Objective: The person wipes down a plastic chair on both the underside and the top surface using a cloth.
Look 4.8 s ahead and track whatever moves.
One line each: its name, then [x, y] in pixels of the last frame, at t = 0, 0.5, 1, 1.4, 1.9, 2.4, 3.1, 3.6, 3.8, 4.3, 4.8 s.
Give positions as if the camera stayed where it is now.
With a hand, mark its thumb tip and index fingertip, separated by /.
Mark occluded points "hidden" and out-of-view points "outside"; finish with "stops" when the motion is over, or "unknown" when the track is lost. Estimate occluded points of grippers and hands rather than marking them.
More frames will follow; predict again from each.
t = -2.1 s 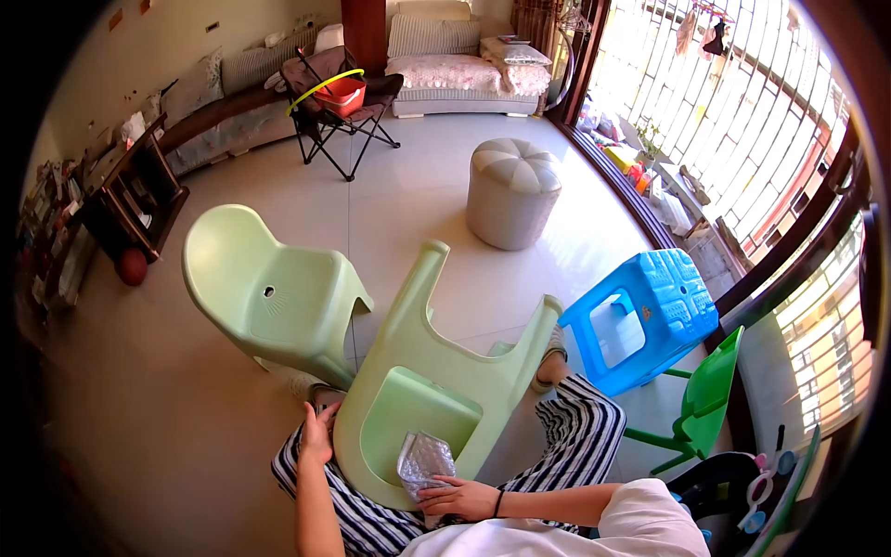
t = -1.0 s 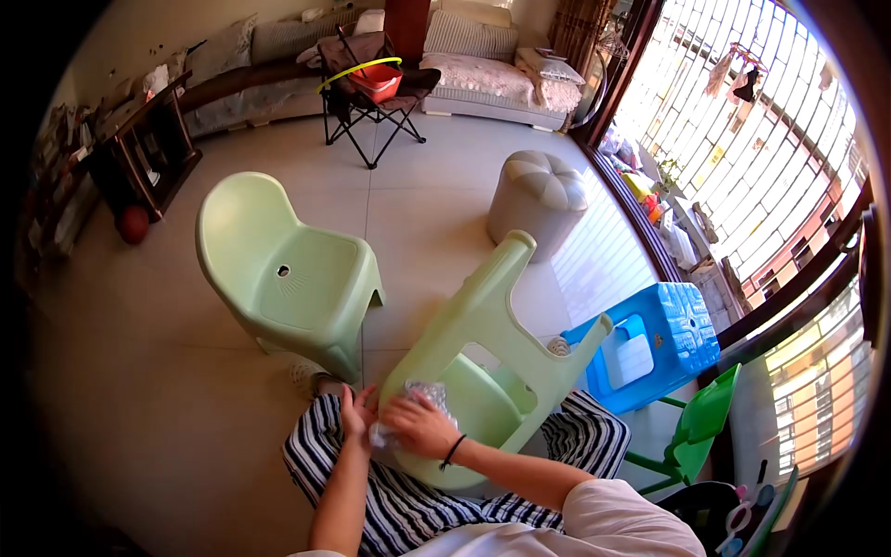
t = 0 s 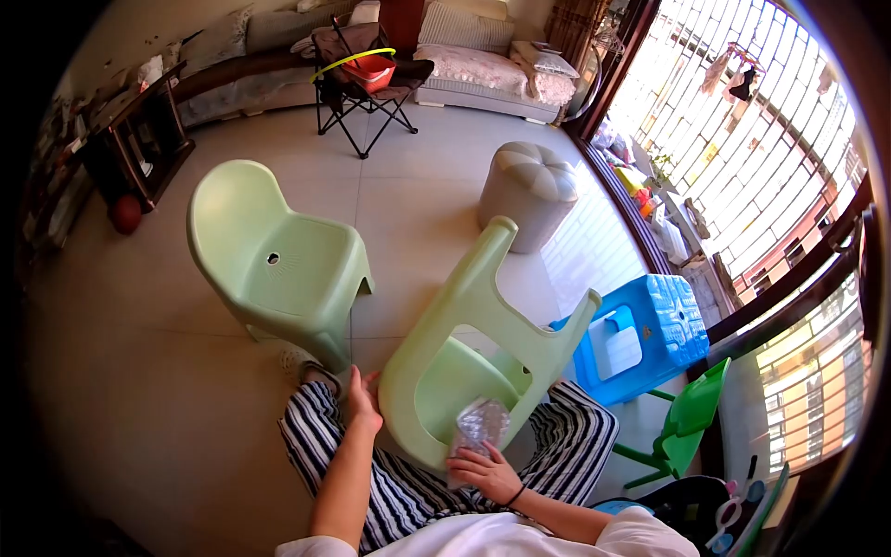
gray quilted cloth: [479, 430] [496, 429] [433, 357] [463, 329] [444, 345] [453, 342] [493, 237] [435, 357] [433, 388] [447, 328] [494, 244]
left hand: [352, 366]/[379, 371] [352, 367]/[377, 371] [351, 367]/[386, 372] [361, 365]/[395, 372] [382, 371]/[398, 372] [436, 413]/[406, 379] [437, 413]/[409, 377] [409, 398]/[402, 392] [368, 387]/[394, 384] [396, 386]/[396, 387] [405, 383]/[394, 384]
right hand: [474, 481]/[452, 475] [462, 463]/[453, 443] [399, 391]/[385, 375] [422, 350]/[413, 333] [430, 374]/[417, 354] [413, 372]/[403, 357] [461, 247]/[461, 239] [396, 388]/[390, 374] [389, 412]/[382, 399] [407, 349]/[405, 333] [457, 252]/[462, 249]

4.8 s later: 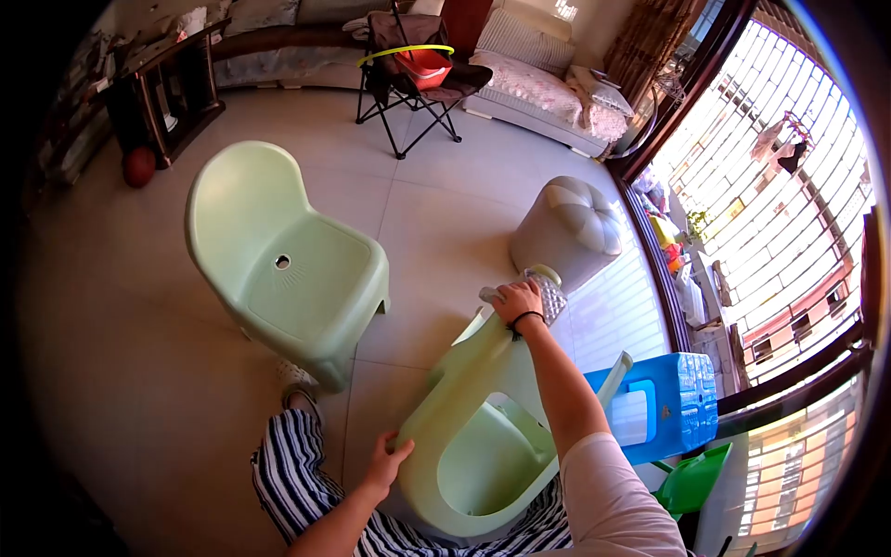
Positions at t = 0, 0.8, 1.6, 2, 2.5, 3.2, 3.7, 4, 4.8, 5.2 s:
light green plastic chair: [497, 411] [506, 429] [491, 411] [489, 414] [506, 426] [489, 412] [489, 416] [508, 420] [493, 410] [489, 415]
gray quilted cloth: [536, 297] [437, 461] [530, 301] [530, 301] [440, 443] [514, 312] [515, 323] [450, 425] [526, 300] [517, 327]
left hand: [413, 441]/[398, 433] [360, 426]/[387, 428] [412, 439]/[398, 430] [413, 442]/[401, 433] [367, 425]/[395, 426] [425, 452]/[399, 432] [404, 433]/[405, 427] [370, 424]/[395, 424] [423, 445]/[397, 422] [399, 427]/[403, 424]
right hand: [494, 298]/[499, 293] [386, 486]/[379, 467] [491, 306]/[495, 293] [491, 310]/[495, 296] [390, 470]/[384, 445] [468, 321]/[477, 315] [466, 338]/[473, 330] [406, 458]/[401, 436] [488, 309]/[493, 298] [471, 346]/[474, 329]

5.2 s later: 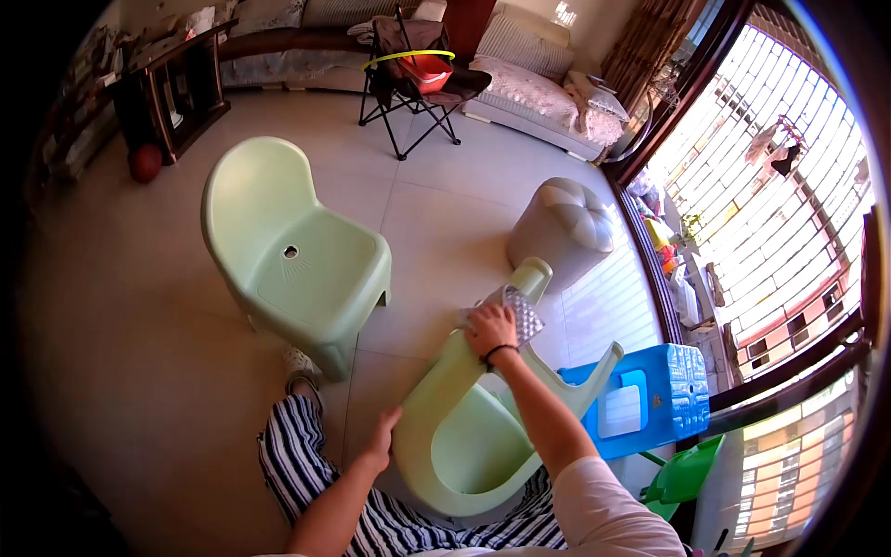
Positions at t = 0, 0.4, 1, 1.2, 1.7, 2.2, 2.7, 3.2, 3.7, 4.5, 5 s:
light green plastic chair: [484, 398] [498, 406] [492, 393] [494, 396] [494, 418] [497, 422] [500, 409] [501, 414] [501, 409] [502, 412] [497, 418]
gray quilted cloth: [511, 315] [429, 426] [523, 293] [519, 295] [528, 397] [491, 384] [569, 382] [488, 365] [568, 384] [569, 377] [506, 373]
left hand: [399, 408]/[402, 407] [367, 399]/[396, 399] [420, 419]/[401, 402] [435, 430]/[408, 394] [421, 434]/[418, 388] [432, 443]/[427, 393] [449, 431]/[443, 385] [446, 438]/[451, 402] [457, 419]/[449, 388] [456, 419]/[453, 379] [445, 450]/[430, 402]
right hand: [468, 332]/[470, 316] [400, 456]/[391, 438] [488, 296]/[496, 284] [487, 299]/[488, 287] [503, 412]/[505, 391] [459, 399]/[458, 378] [548, 393]/[564, 377] [450, 381]/[451, 359] [550, 397]/[567, 384] [551, 390]/[563, 375] [472, 393]/[474, 370]

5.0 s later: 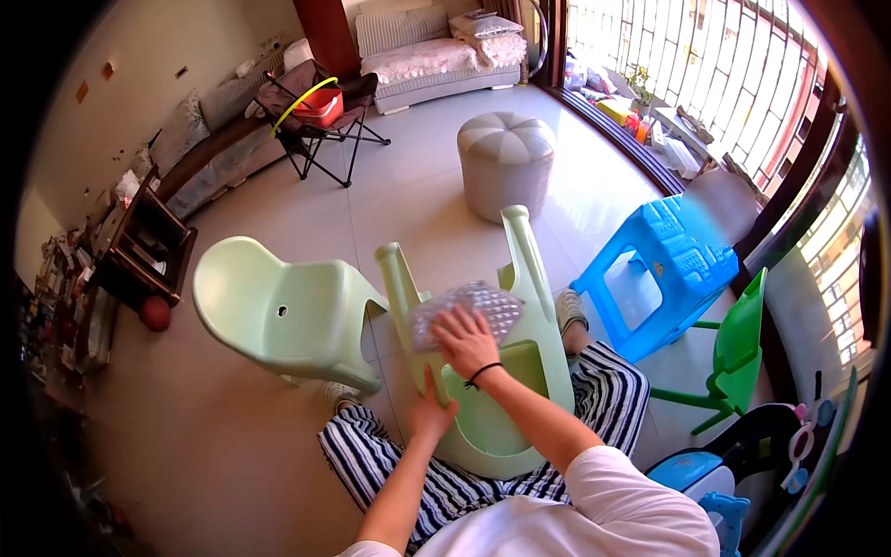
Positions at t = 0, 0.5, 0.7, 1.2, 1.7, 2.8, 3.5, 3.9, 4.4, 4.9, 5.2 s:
light green plastic chair: [484, 356] [486, 375] [492, 375] [494, 375] [485, 378] [482, 373] [481, 372] [485, 370] [481, 369] stops
gray quilted cloth: [466, 313] [506, 336] [448, 358] [475, 324] [517, 342] [524, 345] [538, 318] [445, 344] [533, 321] [469, 328] [535, 317]
left hand: [456, 403]/[423, 367] [449, 416]/[414, 380] [448, 408]/[420, 375] [447, 404]/[416, 364] [445, 413]/[409, 371] [439, 405]/[405, 363] [437, 400]/[402, 370] [440, 400]/[411, 386] [436, 397]/[403, 372] [433, 400]/[400, 377] [496, 404]/[479, 377]
right hand: [445, 344]/[435, 324] [487, 363]/[481, 346] [439, 393]/[423, 378] [458, 353]/[447, 336] [502, 370]/[504, 351] [499, 352]/[501, 330] [528, 335]/[534, 315] [414, 373]/[405, 356] [519, 334]/[525, 312] [440, 354]/[433, 337] [527, 332]/[526, 312]

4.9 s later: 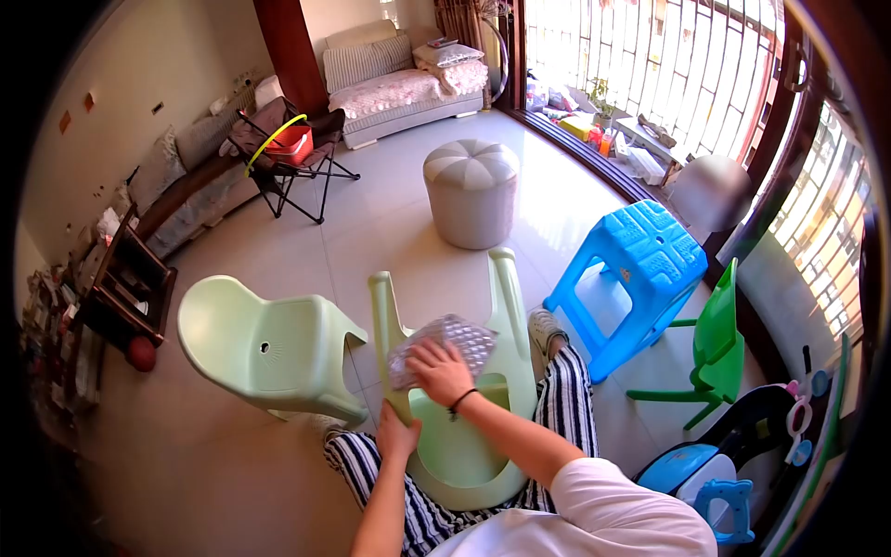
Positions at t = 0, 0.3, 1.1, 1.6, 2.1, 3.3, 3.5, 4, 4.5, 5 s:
light green plastic chair: [459, 390] [456, 385] [446, 390] [453, 388] [449, 388] [434, 391] [419, 386] [411, 387] [418, 385] [401, 375]
gray quilted cloth: [444, 350] [506, 334] [499, 271] [514, 364] [500, 297] [495, 273] [505, 286] [474, 365] [500, 307] [465, 367]
left hand: [417, 422]/[383, 402] [478, 420]/[458, 396] [501, 443]/[497, 446] [508, 437]/[505, 443] [503, 439]/[500, 445] [481, 447]/[477, 452] [451, 449]/[449, 450] [428, 447]/[428, 449] [436, 458]/[428, 470] [399, 428]/[395, 445]
right hand: [419, 377]/[411, 361] [500, 349]/[498, 330] [494, 283]/[495, 266] [511, 382]/[515, 361] [493, 311]/[491, 295] [487, 287]/[486, 271] [495, 300]/[496, 285] [464, 398]/[456, 382] [490, 327]/[486, 308] [458, 398]/[446, 379]

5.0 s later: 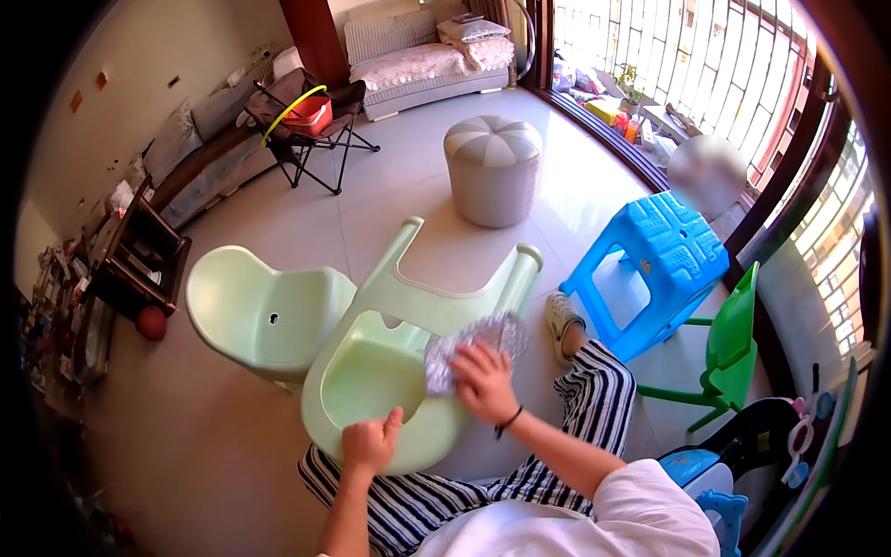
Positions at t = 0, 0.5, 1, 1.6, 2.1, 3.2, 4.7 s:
light green plastic chair: [406, 355] [399, 352] [410, 346] [431, 326] [431, 350] [457, 353] [424, 364]
gray quilted cloth: [473, 351] [492, 309] [520, 293] [480, 343] [535, 315] [453, 370] [531, 326]
left hand: [399, 412]/[395, 427] [373, 397]/[380, 417] [396, 384]/[388, 387] [428, 356]/[418, 356] [461, 360]/[450, 353] [353, 301]/[378, 323] [298, 350]/[341, 361]
right hand: [463, 383]/[453, 362] [479, 332]/[478, 312] [514, 305]/[516, 291] [466, 377]/[463, 352] [528, 318]/[529, 310] [452, 413]/[448, 375] [525, 334]/[521, 324]

